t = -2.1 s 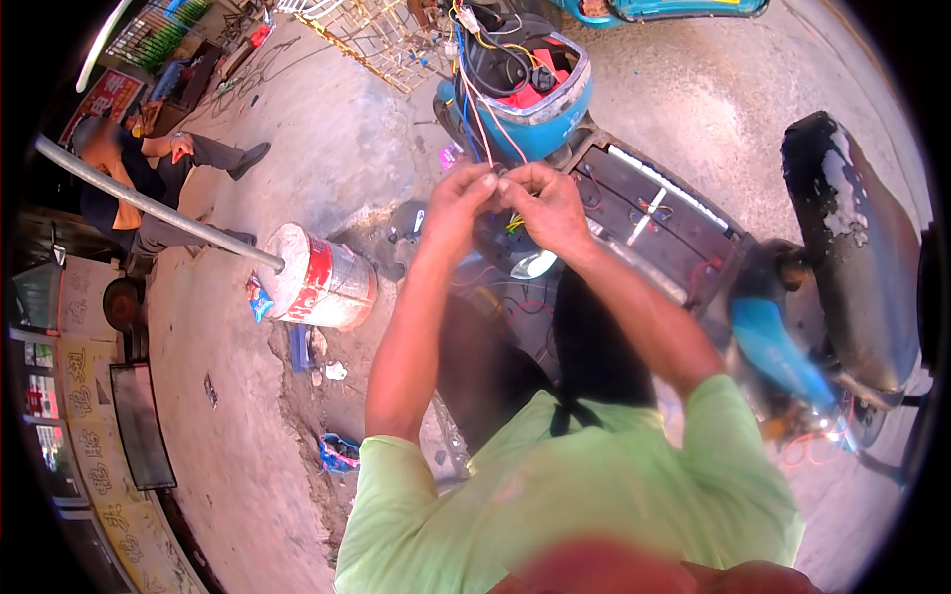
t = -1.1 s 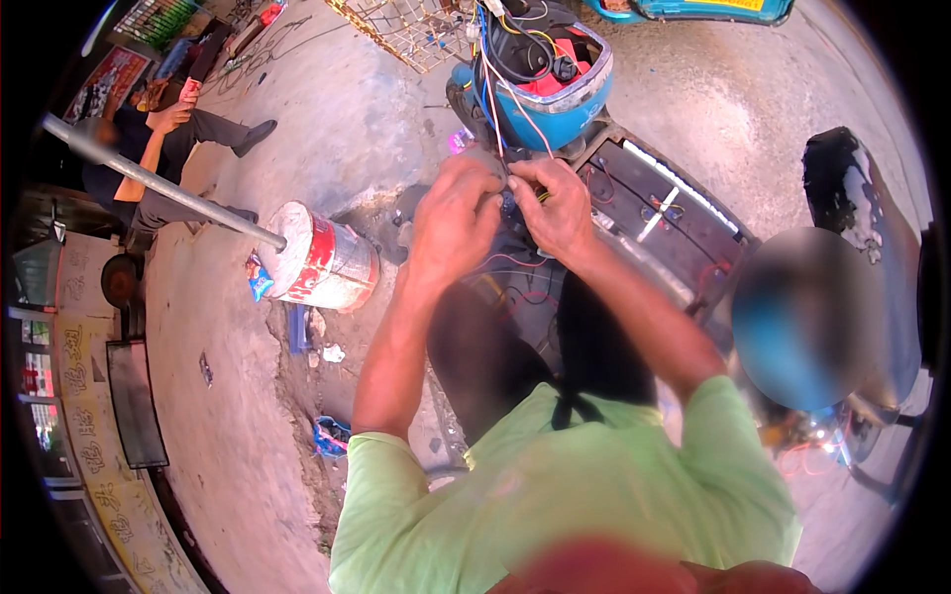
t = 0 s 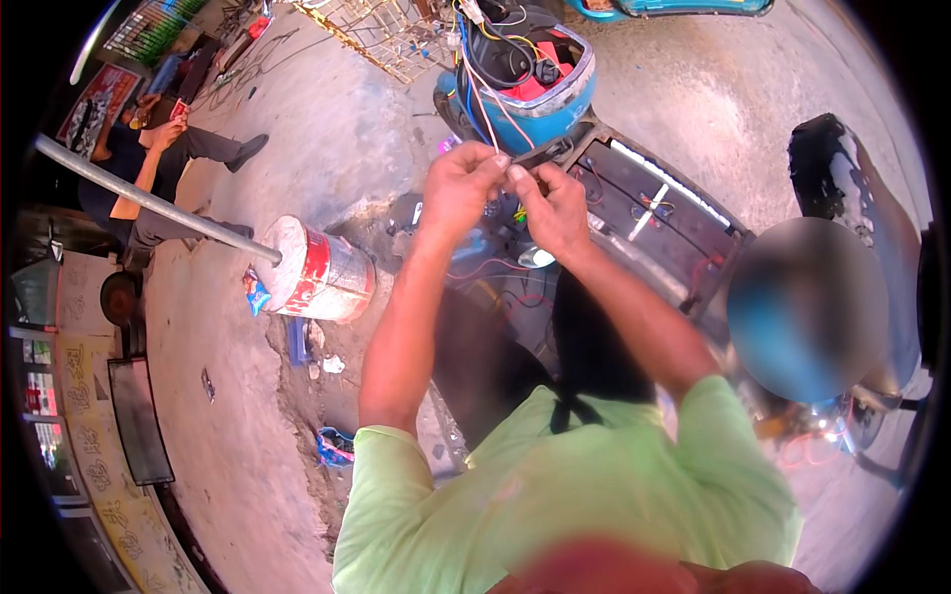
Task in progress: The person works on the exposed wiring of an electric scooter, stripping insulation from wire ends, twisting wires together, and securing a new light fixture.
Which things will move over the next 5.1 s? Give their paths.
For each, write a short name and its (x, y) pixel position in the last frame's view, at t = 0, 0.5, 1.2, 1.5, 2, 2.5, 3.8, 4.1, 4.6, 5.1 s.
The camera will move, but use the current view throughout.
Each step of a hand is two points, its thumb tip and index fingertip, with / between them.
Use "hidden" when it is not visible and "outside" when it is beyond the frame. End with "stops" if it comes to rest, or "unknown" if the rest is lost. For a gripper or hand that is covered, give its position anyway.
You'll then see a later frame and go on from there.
black electrical tape roll: (538, 157) (515, 175) (483, 199) (470, 210) (518, 200) (537, 175) (502, 171) (488, 175) (476, 184) (471, 206)
pink wire pair: (499, 119) (496, 110) (491, 127) (487, 130) (489, 128) (491, 124) (479, 117) (470, 123) (484, 130) (485, 134)
left hand: (503, 158)/(505, 162) (497, 152)/(494, 145) (483, 201)/(481, 180) (484, 212)/(476, 195) (493, 187)/(494, 188) (497, 164)/(498, 164) (493, 185)/(499, 155) (486, 195)/(484, 167) (485, 205)/(472, 178) (484, 211)/(474, 192)
right hand: (511, 176)/(517, 180) (510, 155)/(524, 152) (494, 178)/(493, 180) (491, 181)/(490, 177) (499, 199)/(497, 175) (508, 184)/(507, 169) (508, 179)/(499, 154) (503, 191)/(494, 170) (496, 188)/(488, 184) (494, 189)/(492, 184)

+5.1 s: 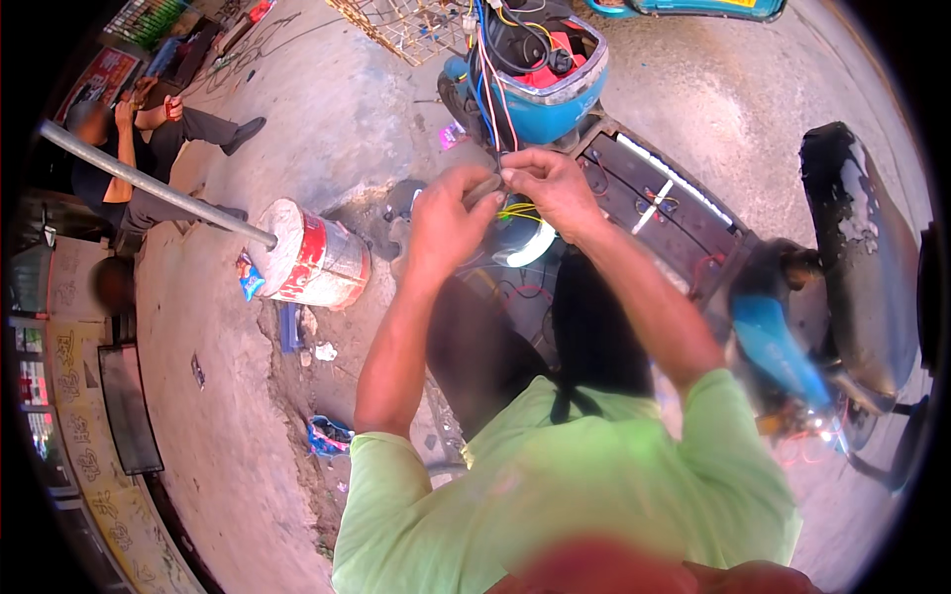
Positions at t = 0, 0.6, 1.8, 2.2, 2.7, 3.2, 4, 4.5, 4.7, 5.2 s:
black electrical tape roll: (481, 190) (505, 176) (513, 140) (502, 160) hidden hidden hidden (536, 177) hidden hidden
LED headlight with yellow wires: (520, 236) (528, 239) (521, 232) (522, 233) (511, 234) (520, 227) (527, 224) (497, 222) (494, 223) (511, 231)
left hand: (495, 196)/(485, 176) (486, 154)/(503, 163) (502, 152)/(508, 149) (496, 173)/(499, 155) (494, 183)/(485, 180) (548, 275)/(547, 266) (487, 173)/(487, 177) (491, 163)/(495, 161) (476, 163)/(481, 160) (468, 161)/(468, 152)
right hand: (505, 175)/(502, 170) (510, 188)/(512, 170) (521, 152)/(526, 147) (509, 170)/(500, 174) (497, 164)/(491, 176) (500, 166)/(502, 173) (505, 171)/(514, 172) (540, 159)/(537, 150) (520, 165)/(517, 157) (523, 177)/(515, 176)

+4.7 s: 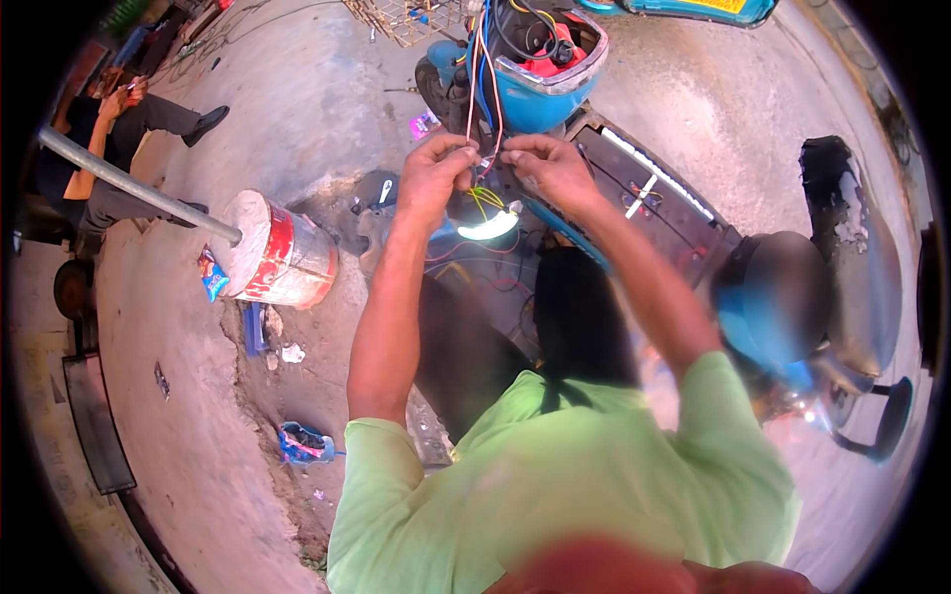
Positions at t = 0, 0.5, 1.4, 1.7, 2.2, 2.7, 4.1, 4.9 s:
LED headlight with yellow wires: (484, 214) (505, 222) (524, 230) (533, 227) (527, 236) (534, 232) (515, 231) (533, 237)
pink wire pair: (484, 104) (487, 102) (502, 104) (513, 104) hidden hidden hidden hidden
left hand: (469, 151)/(475, 148) (460, 148)/(460, 139) (503, 169)/(497, 159) (515, 170)/(510, 163) (512, 164)/(498, 157) (523, 157)/(509, 153) (507, 169)/(493, 161) (499, 166)/(500, 153)
right hand: (513, 154)/(508, 147) (519, 166)/(510, 165) (516, 169)/(510, 161) (522, 175)/(519, 160) (519, 164)/(515, 158) (526, 168)/(523, 158) (518, 177)/(509, 164) (524, 163)/(514, 151)

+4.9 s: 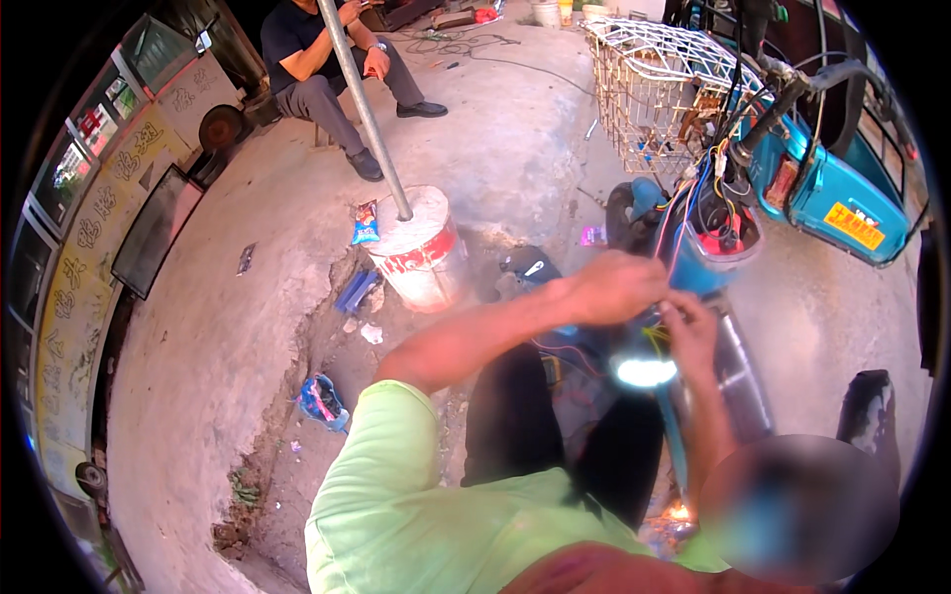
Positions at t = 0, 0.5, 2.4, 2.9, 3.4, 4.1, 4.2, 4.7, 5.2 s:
black electrical tape roll: hidden hidden (660, 294) (651, 300) (646, 306) (642, 294) (639, 296) (639, 295) (646, 292)
LED headlight with yellow wires: (643, 362) (638, 356) (646, 366) (643, 361) (638, 356) (630, 350) (629, 349) (629, 341) (635, 342)
pink wire pair: hidden hidden (684, 254) (682, 255) (675, 256) (670, 261) (668, 261) (665, 263) (676, 266)
left hand: (652, 299)/(658, 290) (671, 289)/(659, 281) (668, 256)/(669, 276) (658, 278)/(660, 273) (633, 299)/(646, 290) (635, 283)/(653, 266) (629, 285)/(650, 271) stops
right hand: (665, 308)/(663, 296) (666, 297)/(661, 287) (665, 312)/(666, 303) (652, 316)/(664, 302) (647, 320)/(659, 302) (637, 320)/(653, 304) (634, 320)/(649, 304) (634, 322)/(652, 306) (643, 322)/(662, 308)

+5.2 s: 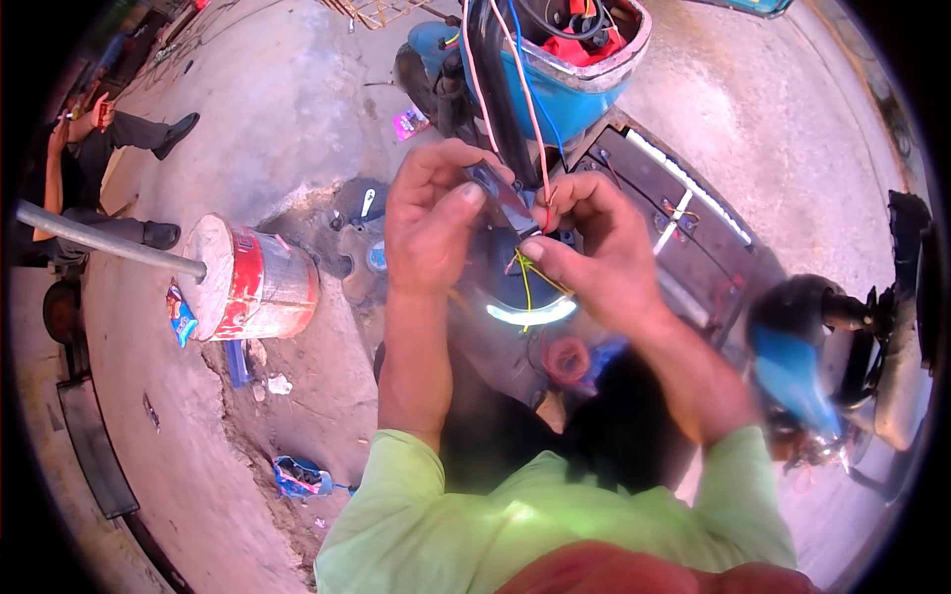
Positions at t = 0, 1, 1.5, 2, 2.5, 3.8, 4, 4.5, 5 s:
black electrical tape roll: (499, 196) (540, 217) (536, 220) (530, 224) (527, 222) hidden hidden hidden hidden
LED headlight with yellow wires: (529, 290) (549, 297) (549, 297) (543, 293) (533, 299) (555, 304) stops
left hand: (470, 192)/(472, 154) (515, 230)/(525, 212) (514, 222)/(518, 208) (511, 226)/(507, 214) (506, 217)/(503, 200) (519, 255)/(524, 214) (524, 247)/(531, 217) (525, 253)/(527, 228) (533, 254)/(533, 231)
right hand: (524, 247)/(543, 204) (540, 239)/(549, 200) (540, 236)/(546, 200) (534, 237)/(540, 200) (534, 236)/(539, 198) (557, 229)/(548, 196) stops

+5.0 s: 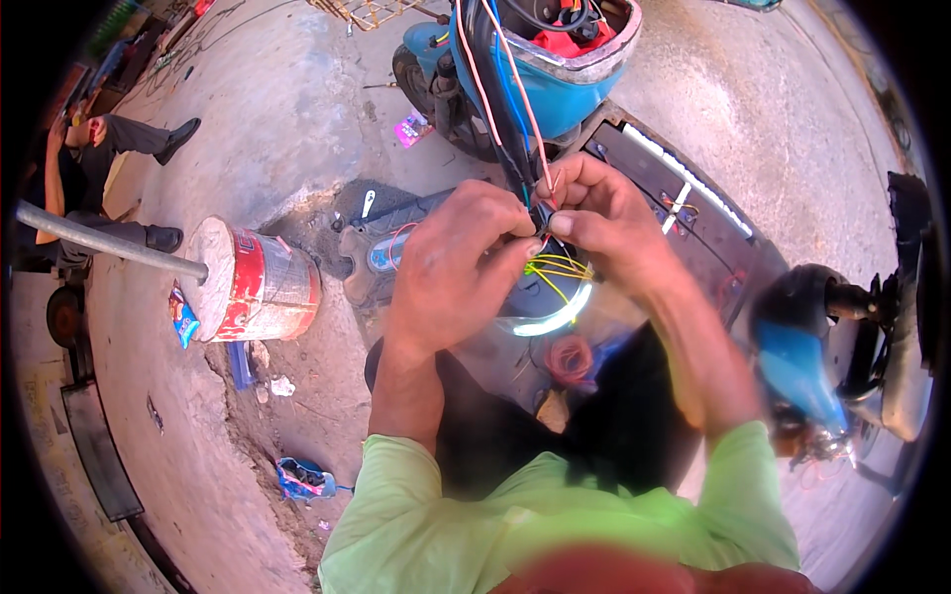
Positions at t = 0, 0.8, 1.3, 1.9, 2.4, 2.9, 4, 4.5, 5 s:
black electrical tape roll: hidden hidden (532, 224) (535, 236) (537, 244) (541, 240) hidden (518, 221) (522, 174)
LED headlight with yellow wires: (550, 296) (554, 295) (561, 281) (561, 282) (560, 287) (567, 287) (565, 276) (566, 280) (547, 278)
left hand: (528, 245)/(526, 220) (523, 243)/(520, 213) (516, 220)/(522, 204) (512, 209)/(517, 213) (513, 256)/(515, 252) (525, 236)/(530, 205) (530, 256)/(523, 238) (531, 219)/(519, 195) (517, 192)/(502, 176)
right hand: (552, 224)/(543, 188) (557, 218)/(548, 185) (550, 222)/(546, 188) (546, 215)/(541, 190) (550, 208)/(550, 185) (553, 208)/(551, 186) (541, 200)/(548, 186) (540, 203)/(547, 189) (542, 210)/(530, 189)

